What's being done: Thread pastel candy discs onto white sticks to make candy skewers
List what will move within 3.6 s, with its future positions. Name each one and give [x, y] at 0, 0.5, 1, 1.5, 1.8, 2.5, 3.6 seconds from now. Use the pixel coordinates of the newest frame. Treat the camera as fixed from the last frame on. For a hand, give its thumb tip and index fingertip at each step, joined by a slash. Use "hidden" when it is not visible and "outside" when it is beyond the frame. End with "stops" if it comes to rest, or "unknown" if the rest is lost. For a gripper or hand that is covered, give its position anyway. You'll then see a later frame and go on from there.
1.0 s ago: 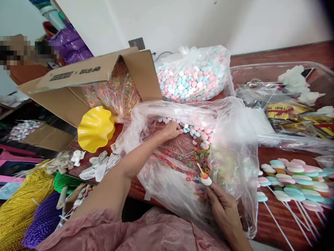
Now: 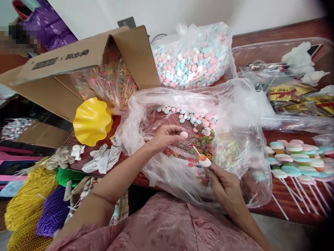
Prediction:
white stick with white candy disc: [205, 162] [197, 167] [195, 169] [192, 169] [193, 169] [190, 170] [220, 162]
orange gummy ring: [202, 158] [193, 164] [192, 164] [189, 165] [189, 165] [188, 164] [220, 157]
pastel candy disc: [184, 135] [181, 151] [178, 151] [177, 152] [179, 156] [183, 155] [220, 151]
left hand: [188, 138]/[187, 133] [185, 154]/[181, 146] [182, 156]/[180, 145] [182, 158]/[178, 148] [185, 160]/[181, 155] [184, 158]/[185, 151] [187, 131]/[187, 131]
right hand: [207, 171]/[200, 169] [201, 176]/[196, 180] [199, 177]/[194, 181] [197, 177]/[189, 176] [196, 178]/[192, 182] [191, 176]/[193, 189] [217, 167]/[216, 179]

